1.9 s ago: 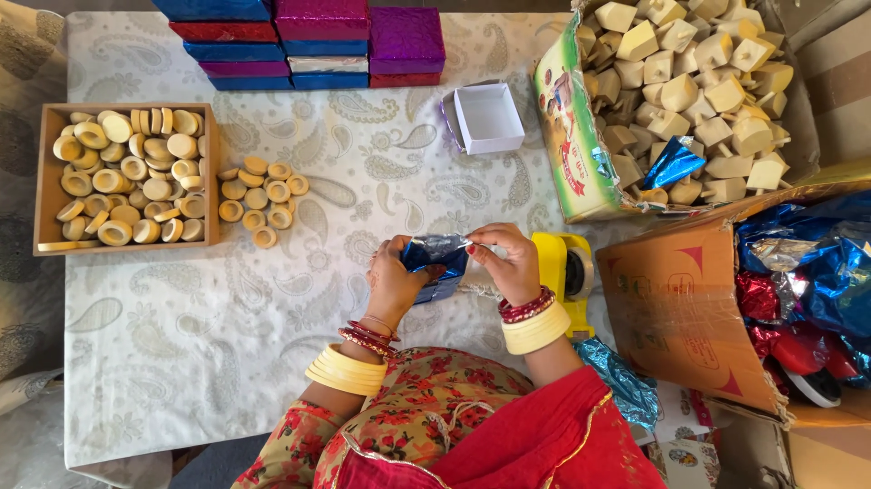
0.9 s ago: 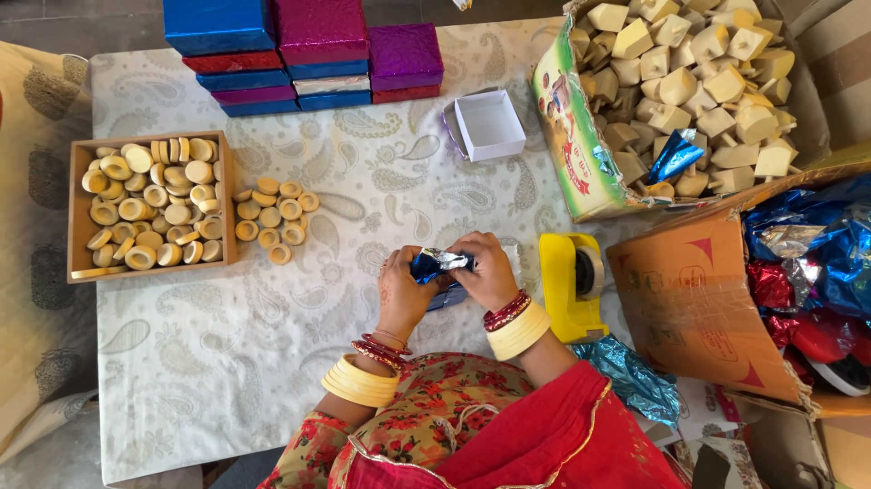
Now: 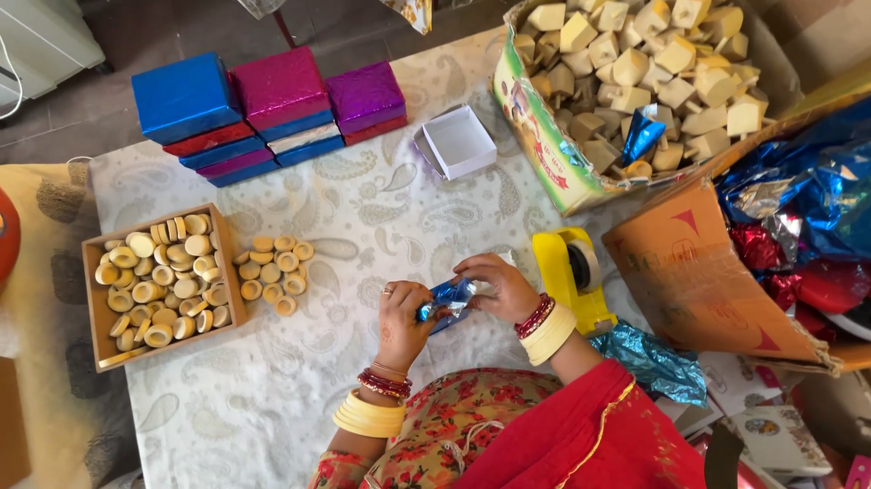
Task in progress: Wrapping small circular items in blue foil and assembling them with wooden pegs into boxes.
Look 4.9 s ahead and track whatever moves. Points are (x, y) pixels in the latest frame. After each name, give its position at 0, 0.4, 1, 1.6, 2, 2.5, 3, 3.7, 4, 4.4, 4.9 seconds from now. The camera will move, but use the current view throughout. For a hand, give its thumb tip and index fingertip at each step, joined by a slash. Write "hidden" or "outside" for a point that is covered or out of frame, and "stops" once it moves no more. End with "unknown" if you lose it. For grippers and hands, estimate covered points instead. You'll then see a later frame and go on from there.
blue foil-wrapped box: (448, 303) (449, 302) (440, 300) (438, 299) (438, 299) (438, 312) (440, 324) (444, 326) (446, 325) (443, 343) (423, 307)
left hand: (445, 311)/(429, 300) (456, 330)/(436, 304) (410, 310)/(401, 269) (403, 317)/(410, 310) (408, 318)/(413, 309) (414, 312)/(395, 306) (419, 329)/(397, 306) (421, 331)/(414, 302) (424, 331)/(409, 301) (440, 343)/(409, 299) (417, 315)/(386, 303)
right hand: (468, 307)/(456, 283) (467, 299)/(461, 287) (464, 303)/(457, 281) (462, 302)/(458, 289) (470, 293)/(456, 288) (450, 284)/(445, 250) (434, 286)/(410, 264) (445, 281)/(437, 276) (450, 298)/(451, 285) (437, 317)/(432, 303) (440, 344)/(442, 329)

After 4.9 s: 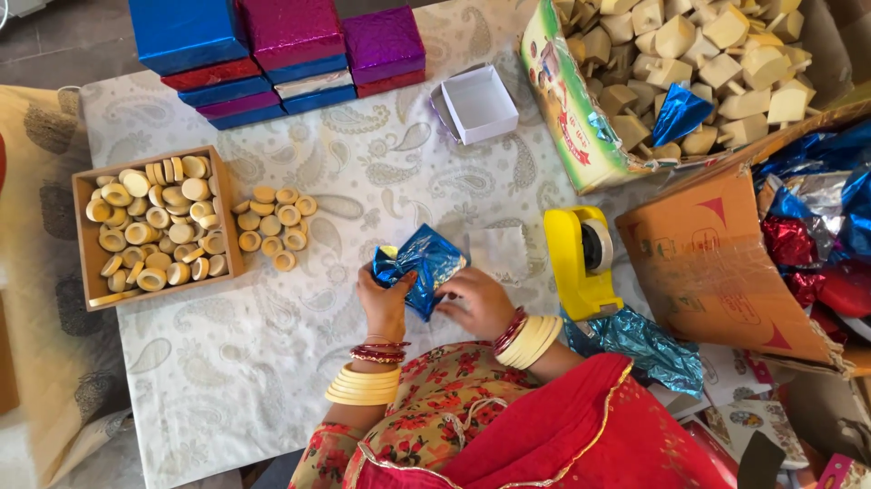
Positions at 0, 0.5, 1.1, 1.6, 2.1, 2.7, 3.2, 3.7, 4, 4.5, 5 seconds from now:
blue foil-wrapped box: (422, 268) (440, 249) (441, 280) (460, 297) (465, 311) (461, 315) stops
left hand: (415, 275)/(383, 259) (418, 286)/(402, 271) (466, 303)/(463, 298) (424, 286)/(420, 288) (445, 307)/(427, 300) (432, 304)/(439, 304) (461, 328)/(451, 308) (441, 303)/(440, 304) (448, 301)/(446, 299) (444, 298)/(440, 292) (449, 318)/(445, 303)
right hand: (438, 307)/(441, 292) (457, 291)/(459, 272) (480, 317)/(472, 289) (472, 334)/(472, 289) (480, 338)/(480, 307) (470, 331)/(472, 296) (470, 320)/(466, 305) (464, 330)/(466, 310) (451, 325)/(447, 298) (456, 320)/(464, 316) (454, 317)/(466, 323)

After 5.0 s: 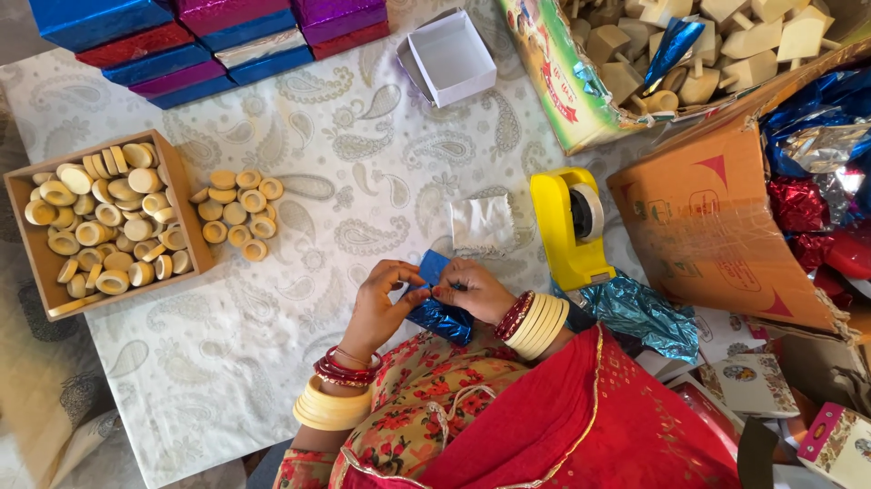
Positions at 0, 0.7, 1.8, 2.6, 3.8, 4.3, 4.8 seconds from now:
blue foil-wrapped box: (438, 300) (435, 301) (426, 242) (457, 292) (451, 305) (449, 304) (440, 306)
left hand: (427, 300)/(422, 284) (415, 279)/(405, 276) (428, 273)/(419, 262) (419, 264)/(418, 240) (440, 270)/(430, 261) (436, 270)/(420, 260) (429, 272)/(413, 259)
right hand: (434, 296)/(448, 300) (435, 291)/(439, 275) (453, 272)/(459, 229) (461, 252)/(454, 214) (471, 260)/(468, 250) (454, 267)/(457, 264) (443, 271)/(447, 258)

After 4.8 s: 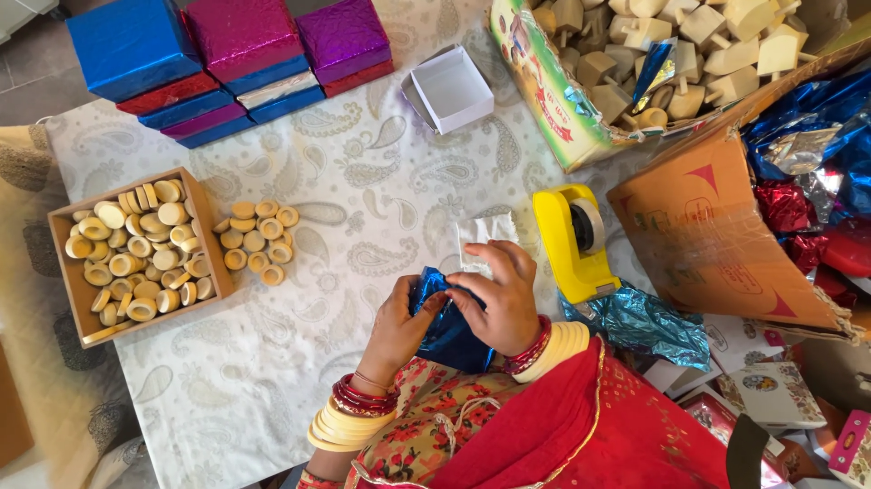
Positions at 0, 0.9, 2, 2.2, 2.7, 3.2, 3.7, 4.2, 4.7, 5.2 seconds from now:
blue foil-wrapped box: (450, 326) (446, 292) (466, 287) (442, 260) (431, 271) (437, 272) (431, 270) (437, 266) (426, 273) (422, 298)
left hand: (439, 294)/(425, 282) (452, 296)/(412, 262) (445, 269)/(433, 261) (410, 255)/(406, 254) (390, 271)/(390, 280) (412, 299)/(401, 290) (396, 283)/(395, 288) (399, 276)/(398, 280) (407, 282)/(395, 280) (422, 324)/(394, 290)
right hand: (451, 292)/(454, 279) (453, 289)/(458, 284) (494, 274)/(497, 233) (607, 257)/(610, 241) (603, 277)/(607, 276) (605, 281)/(608, 281) (613, 289)/(617, 285) (613, 306)/(631, 291) (494, 330)/(489, 300) (430, 304)/(415, 273)

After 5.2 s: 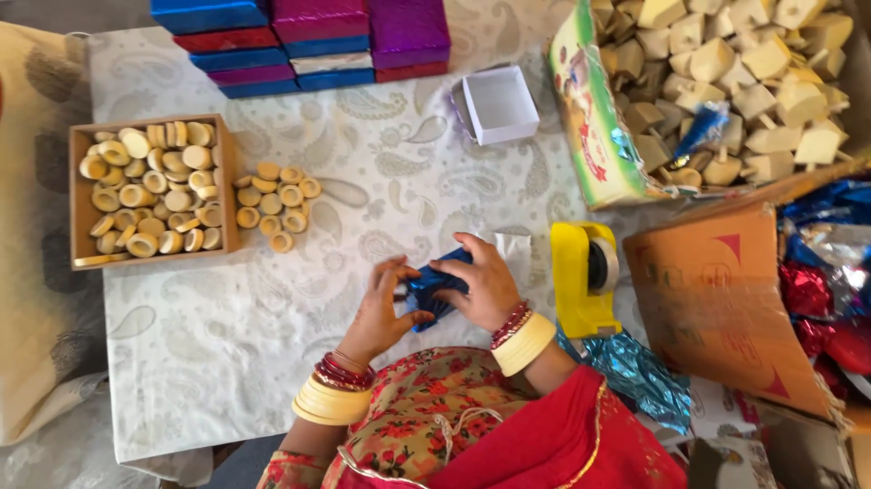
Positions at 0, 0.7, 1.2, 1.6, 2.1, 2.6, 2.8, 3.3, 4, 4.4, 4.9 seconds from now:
left hand: (431, 314)/(412, 273) (441, 293)/(433, 261) (445, 282)/(447, 267) (433, 279)/(429, 264) (428, 268)/(425, 267) (424, 270)/(423, 269) (429, 272)/(423, 254) (426, 285)/(426, 279) (424, 279)/(413, 254) stops
right hand: (441, 296)/(435, 262) (459, 280)/(464, 275) (463, 281)/(467, 275) (459, 288)/(457, 281) (437, 294)/(448, 260) (434, 288)/(438, 276) (439, 285)/(441, 277) (439, 296)/(440, 290) (434, 293)/(436, 266) (437, 290)/(441, 263) (447, 301)/(444, 260)

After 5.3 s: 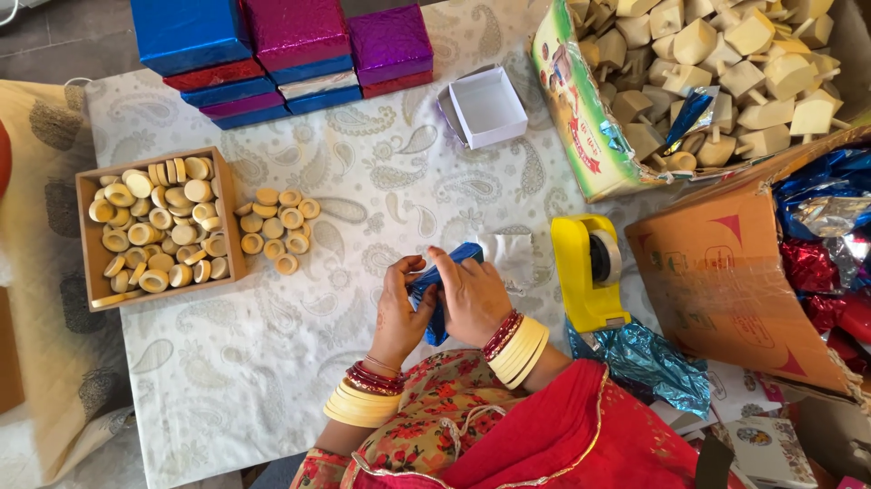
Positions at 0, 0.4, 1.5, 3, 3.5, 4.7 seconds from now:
blue foil-wrapped box: (440, 287) (442, 287) (446, 266) (411, 280) (427, 275) (446, 75)
left hand: (433, 290)/(415, 259) (436, 302)/(430, 267) (418, 293)/(394, 241) (323, 254)/(336, 226) (373, 266)/(380, 269) (396, 239)/(382, 230)
right hand: (442, 294)/(434, 247) (448, 302)/(445, 265) (487, 248)/(471, 218) (437, 277)/(444, 276) (453, 253)/(461, 238) (479, 80)/(483, 67)

